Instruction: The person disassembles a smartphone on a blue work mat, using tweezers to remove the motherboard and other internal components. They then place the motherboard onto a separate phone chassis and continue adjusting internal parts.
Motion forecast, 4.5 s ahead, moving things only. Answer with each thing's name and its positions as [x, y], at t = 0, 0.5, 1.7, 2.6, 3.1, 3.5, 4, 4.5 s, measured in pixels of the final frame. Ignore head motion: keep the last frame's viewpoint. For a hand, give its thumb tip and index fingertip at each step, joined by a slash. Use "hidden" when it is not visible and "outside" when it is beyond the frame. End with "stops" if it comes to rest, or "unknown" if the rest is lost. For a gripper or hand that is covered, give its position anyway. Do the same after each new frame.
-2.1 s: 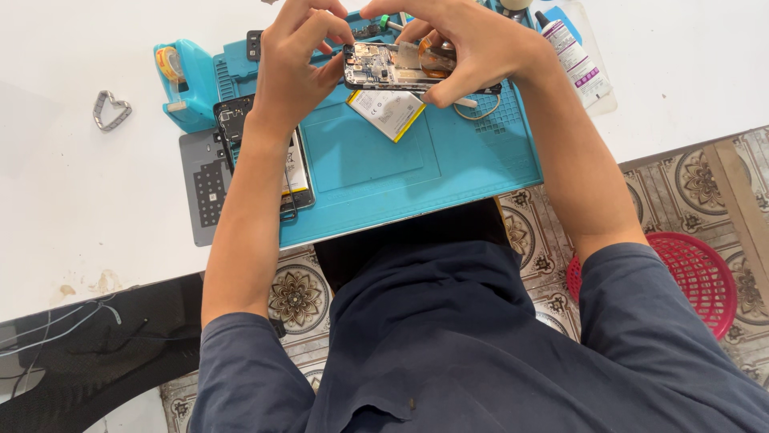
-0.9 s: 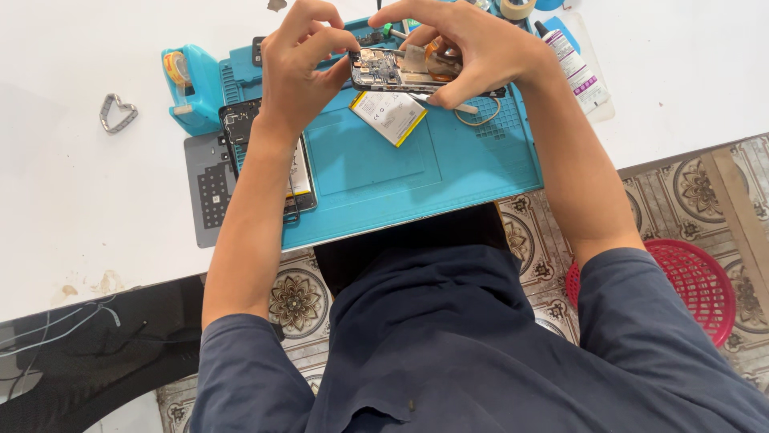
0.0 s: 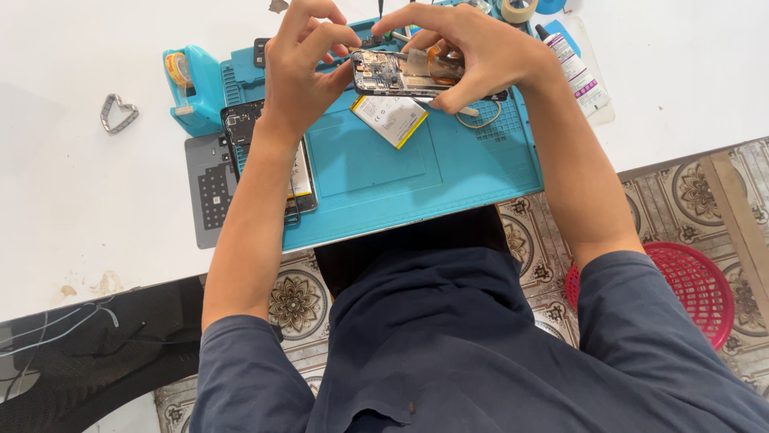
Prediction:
blue phone motherboard: [379, 71] [377, 74] [370, 81] [385, 85] [381, 84] [374, 80] stops
left hand: [370, 56]/[351, 45] [369, 57]/[351, 50] [365, 53]/[344, 50] [372, 60]/[359, 60] [374, 57]/[356, 52] [378, 50]/[343, 38] [368, 55]/[346, 54] [370, 50]/[353, 40]
right hand: [443, 102]/[383, 30] [444, 107]/[380, 50] [429, 121]/[364, 46] [437, 117]/[375, 56] [429, 118]/[372, 45] [416, 120]/[372, 40] stops

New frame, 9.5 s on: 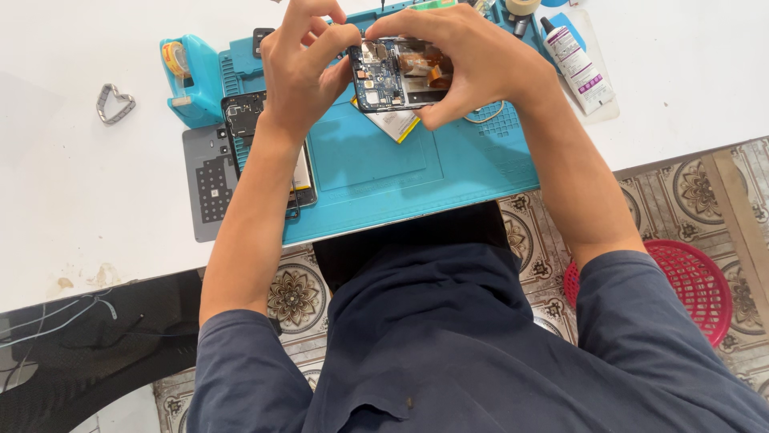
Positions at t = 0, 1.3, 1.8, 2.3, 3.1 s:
opened phone chassis with orange flex cables: [418, 73] [387, 49] [317, 30] [289, 52] [375, 174]
blue phone motherboard: [379, 76] [351, 23] hidden hidden [332, 148]
left hand: [376, 45]/[351, 40] [369, 13]/[381, 14] outside outside [338, 163]/[322, 178]
right hand: [424, 113]/[379, 36] [390, 74]/[389, 0] [408, 96]/[418, 79] [389, 155]/[361, 75] [423, 230]/[391, 135]

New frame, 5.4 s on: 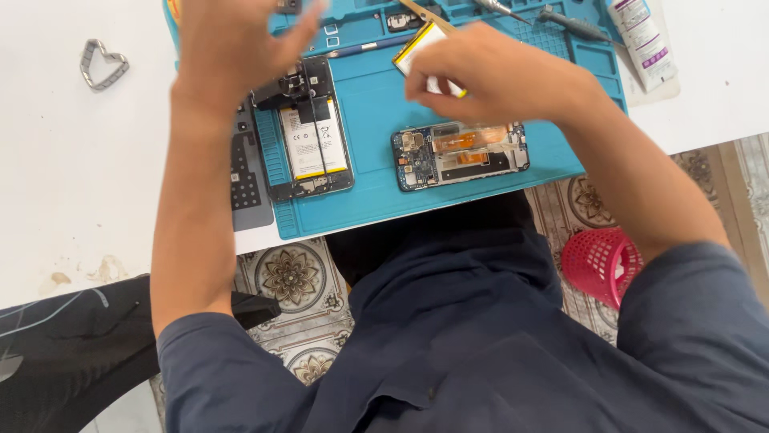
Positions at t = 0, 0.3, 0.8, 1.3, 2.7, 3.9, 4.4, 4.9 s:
blue phone motherboard: [415, 160] [415, 160] [415, 160] [415, 160] [414, 167] [346, 53] [374, 84] [374, 88]
right hand: [427, 102]/[426, 98] [456, 138]/[452, 119] [403, 140]/[390, 136] [401, 146]/[393, 143] unknown

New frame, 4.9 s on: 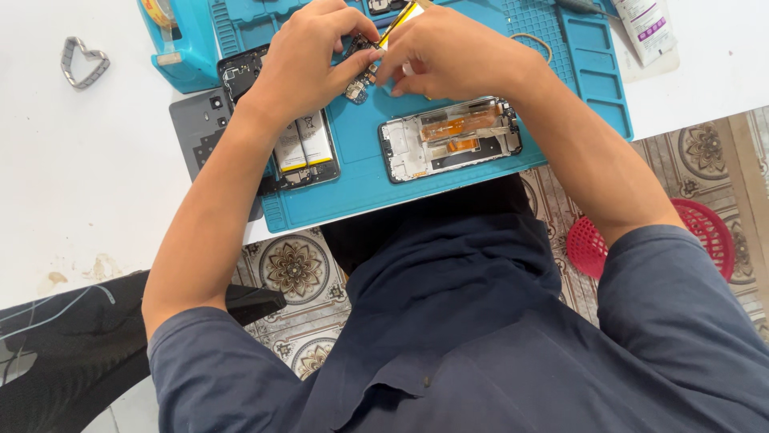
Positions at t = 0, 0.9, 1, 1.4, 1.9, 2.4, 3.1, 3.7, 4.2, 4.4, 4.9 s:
blue phone motherboard: [363, 75] [364, 76] [365, 77] [366, 75] [367, 75] [366, 75] [366, 76] [364, 76] [363, 76] [362, 74] [345, 81]
left hand: [376, 57]/[370, 39] [379, 60]/[373, 42] [379, 60]/[373, 42] [379, 60]/[373, 41] [379, 60]/[373, 41] [378, 60]/[373, 42] [379, 60]/[373, 42] [377, 60]/[372, 42] [378, 60]/[372, 41] [376, 58]/[368, 40] [361, 57]/[340, 42]
right hand: [398, 98]/[386, 86] [401, 114]/[395, 110] [398, 130]/[390, 126] [403, 147]/[392, 143] [399, 154]/[382, 139] [392, 140]/[391, 135] [400, 147]/[389, 144] [400, 143]/[391, 139] [404, 102]/[392, 104] [417, 43]/[412, 33] [475, 62]/[470, 21]

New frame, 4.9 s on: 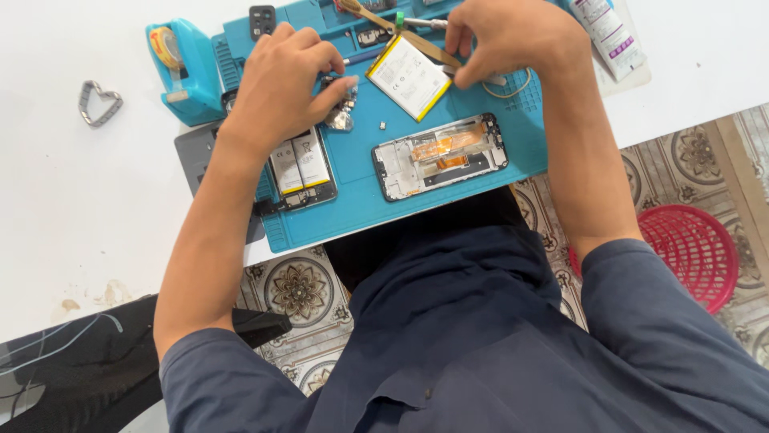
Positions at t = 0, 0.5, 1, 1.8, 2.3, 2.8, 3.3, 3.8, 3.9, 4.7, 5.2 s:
metal tweezers: [490, 78] [435, 55] [390, 41] [438, 82] [441, 95] [438, 97] [433, 97] [421, 102] [421, 102] [428, 114] [417, 149]
tiny square silver phone component: [382, 125] [382, 125] [382, 125] [382, 125] [387, 125] [390, 124] [384, 118] [384, 118] [384, 118] [384, 128] [393, 162]
left hand: [355, 85]/[335, 72] [369, 114]/[355, 83] [379, 91]/[364, 43] [392, 91]/[386, 81] [393, 129]/[382, 119] [385, 133]/[385, 123] [371, 113]/[372, 93] [314, 32]/[304, 18] [336, 52]/[329, 43] [375, 91]/[369, 75] [377, 96]/[373, 79]
right hand: [463, 84]/[457, 46] [466, 68]/[460, 37] [432, 57]/[420, 42] [435, 87]/[430, 72] [440, 95]/[443, 80] [434, 97]/[438, 85] [434, 97]/[436, 83] [425, 103]/[432, 90] [425, 104]/[432, 91] [434, 116]/[442, 103] [426, 150]/[426, 139]

